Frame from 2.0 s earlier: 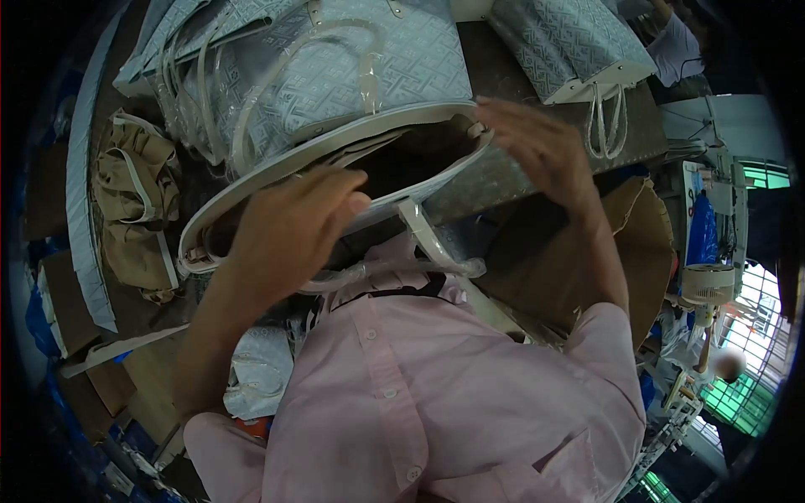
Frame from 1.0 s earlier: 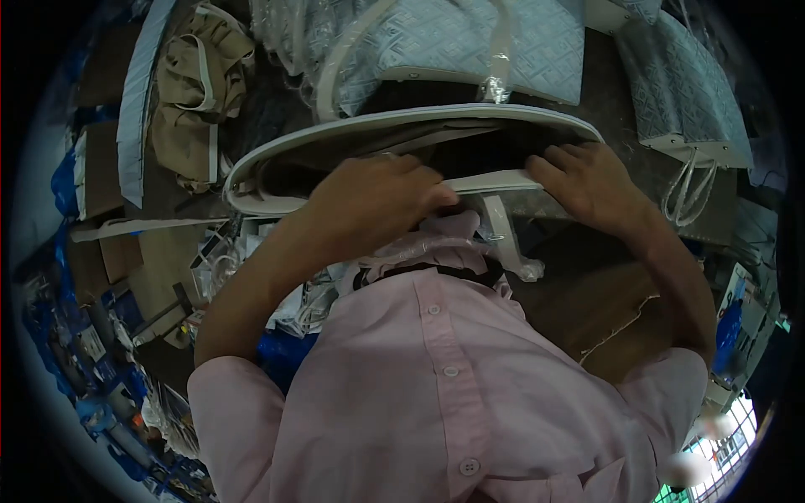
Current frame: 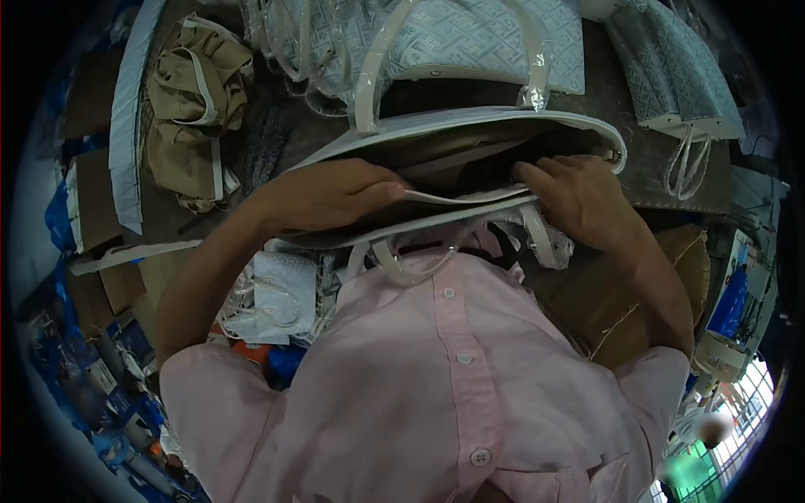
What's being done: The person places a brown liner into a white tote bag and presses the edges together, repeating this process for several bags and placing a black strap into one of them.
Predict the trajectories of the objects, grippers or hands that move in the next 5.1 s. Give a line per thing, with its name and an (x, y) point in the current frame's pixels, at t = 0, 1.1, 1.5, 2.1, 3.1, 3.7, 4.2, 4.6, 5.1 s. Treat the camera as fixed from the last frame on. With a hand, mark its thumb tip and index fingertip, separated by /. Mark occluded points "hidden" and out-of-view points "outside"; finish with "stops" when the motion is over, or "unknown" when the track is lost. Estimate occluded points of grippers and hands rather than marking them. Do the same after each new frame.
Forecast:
white tote bag with brown liner: (440, 166) (443, 149) (445, 150) (463, 145) (403, 159) (393, 169) (394, 159) (378, 161) (367, 166)
left hand: (403, 188)/(391, 203) (411, 222)/(425, 182) (438, 226)/(433, 192) (515, 204)/(511, 178) (364, 227)/(381, 189) (322, 237)/(312, 224) (280, 216)/(272, 200) (252, 218)/(245, 201) (261, 218)/(261, 202)
right hand: (534, 191)/(523, 166) (540, 178)/(499, 150) (543, 188)/(522, 164) (549, 193)/(541, 169) (437, 209)/(411, 178) (443, 222)/(440, 201) (561, 182)/(572, 166) (620, 146)/(612, 121) (320, 228)/(285, 202)

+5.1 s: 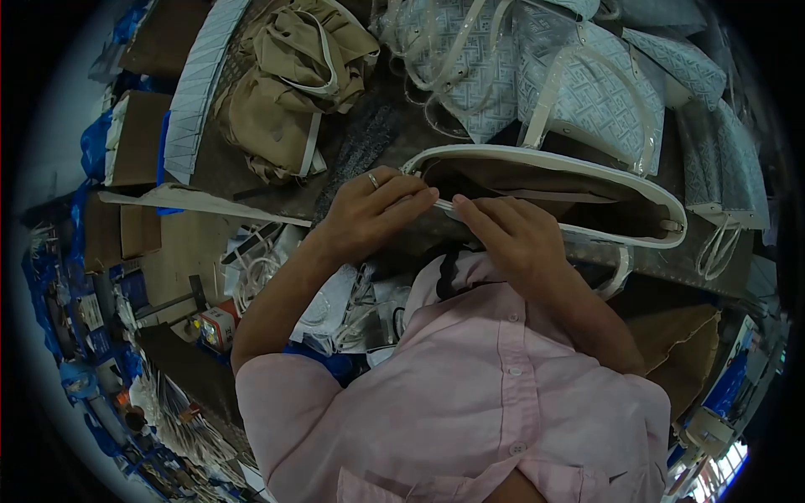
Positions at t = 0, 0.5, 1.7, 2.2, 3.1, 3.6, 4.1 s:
white tote bag with brown liner: (547, 195) (622, 216) (652, 243) (639, 238) hidden hidden hidden
left hand: (412, 206)/(428, 191) (446, 218)/(450, 204) (506, 145)/(482, 112) (478, 180)/(473, 159) unknown
right hand: (480, 234)/(464, 200) (518, 240)/(528, 230) (672, 247)/(671, 254) (668, 238)/(660, 237) unknown

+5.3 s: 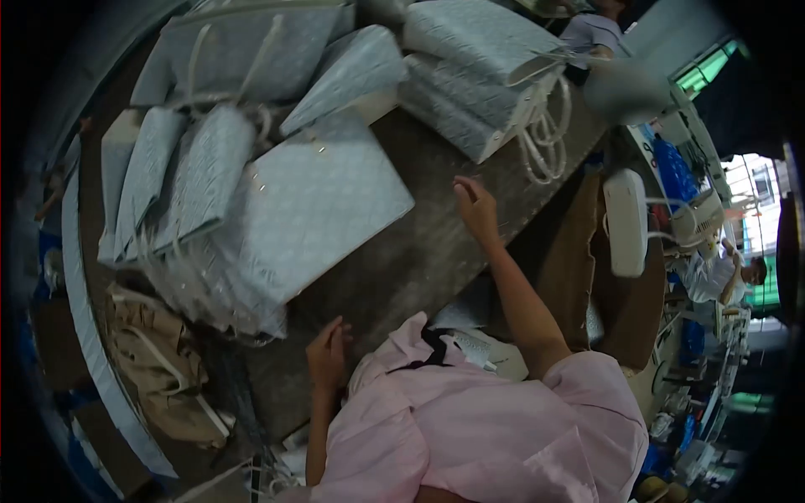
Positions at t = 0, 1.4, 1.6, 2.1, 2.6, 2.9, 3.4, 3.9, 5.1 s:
white tote bag, unlined: (321, 201) (377, 293) (371, 307) (370, 289) (364, 300) (371, 299) (352, 285) (342, 293) (347, 296)
left hand: (336, 330)/(337, 318) (277, 373)/(251, 354) (301, 403)/(286, 383) (321, 369)/(318, 363) (305, 359)/(298, 342) (337, 328)/(313, 317) (282, 290)/(257, 295) (303, 316)/(253, 268) (246, 447)/(240, 443)
right hand: (459, 186)/(461, 178) (483, 201)/(446, 191) (438, 239)/(426, 203) (349, 391)/(326, 384) (383, 375)/(370, 351) (378, 326)/(380, 307) (387, 381)/(380, 363) (410, 343)/(375, 329) (254, 439)/(240, 436)

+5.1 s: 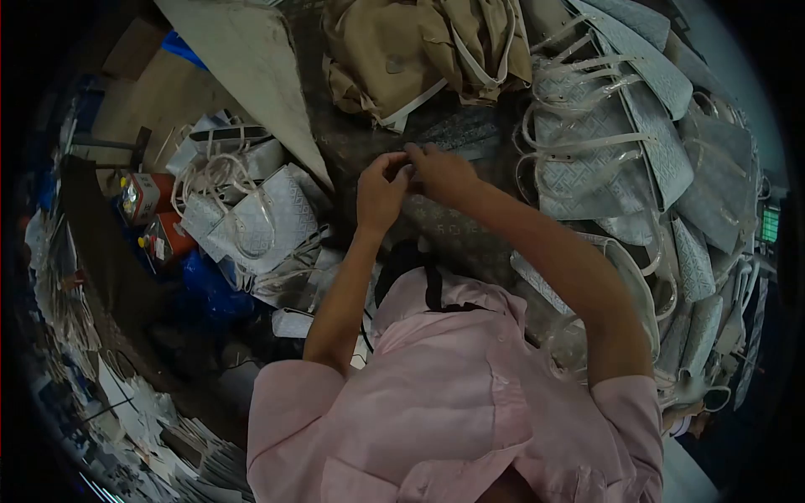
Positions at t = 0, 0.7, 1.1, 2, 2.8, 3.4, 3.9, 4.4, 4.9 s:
white tote bag, unlined: (604, 289) (604, 289) (604, 289) (595, 301) (598, 303) (599, 302) (596, 298) (604, 310) (625, 349)
black strap: (413, 170) (703, 329) (663, 343) (636, 313) (642, 310) (641, 306) hidden hidden hidden
left hand: (409, 172)/(404, 158) (676, 285)/(684, 266) (635, 305)/(645, 298) (629, 288)/(643, 261) (631, 283)/(636, 275) (630, 267)/(635, 264) (638, 297)/(649, 284) (619, 270)/(648, 272) (639, 331)/(660, 288)
right hand: (422, 184)/(420, 160) (718, 365)/(721, 342) (654, 357)/(657, 347) (647, 333)/(661, 328) (649, 326)/(661, 325) (654, 323)/(661, 321) (637, 301)/(645, 291) (644, 342)/(655, 323) (623, 428)/(643, 415)

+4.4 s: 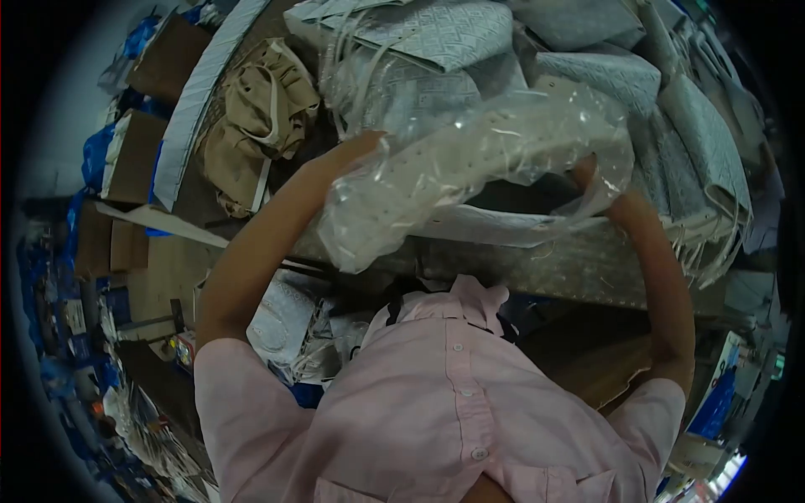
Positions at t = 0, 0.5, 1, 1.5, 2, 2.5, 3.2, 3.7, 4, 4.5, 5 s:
white tote bag, unlined: (491, 207) (602, 229) (541, 235) (494, 212) (474, 202) (456, 202) (447, 200) stops
left hand: (410, 162)/(442, 131) (439, 195)/(448, 131) (473, 204)/(473, 198) (370, 188)/(373, 186) (337, 182)/(339, 188) (336, 186)/(337, 188) (274, 229)/(266, 222) (282, 236)/(274, 236) (280, 239)/(271, 240) (259, 241)/(263, 236) (269, 230)/(268, 223)
right hand: (560, 198)/(561, 166) (644, 328)/(669, 290) (509, 238)/(523, 220) (496, 217)/(505, 206) (454, 223)/(460, 216) (421, 187)/(419, 143) (441, 114)/(444, 98) (254, 178)/(258, 172) (284, 232)/(279, 225) (277, 238)/(279, 224) (270, 221)/(276, 221)

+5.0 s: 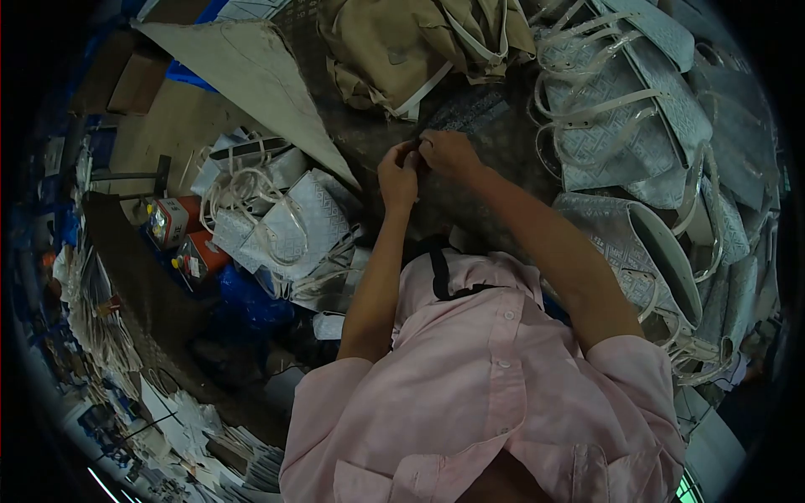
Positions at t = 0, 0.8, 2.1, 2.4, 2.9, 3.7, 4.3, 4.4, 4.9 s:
black strap: hidden hidden hidden hidden (491, 128) (617, 248) (704, 304) stops
bundle of black straps: (465, 117) (459, 117) (459, 134) (458, 134) (464, 127) (464, 127) (464, 127) hidden hidden
left hand: (413, 152)/(409, 141) (426, 158)/(423, 139) (411, 156)/(409, 147) (412, 160)/(409, 143) (471, 143)/(470, 126) (572, 162)/(574, 160) (695, 264)/(696, 256) (689, 269)/(691, 261) (692, 285)/(691, 267)
right hand: (423, 143)/(426, 146) (426, 150)/(428, 150) (502, 128)/(513, 116) (502, 137)/(518, 131) (507, 133)/(516, 134) (640, 313)/(648, 293) (704, 343)/(711, 333) (710, 332)/(717, 325) (707, 324)/(708, 320)

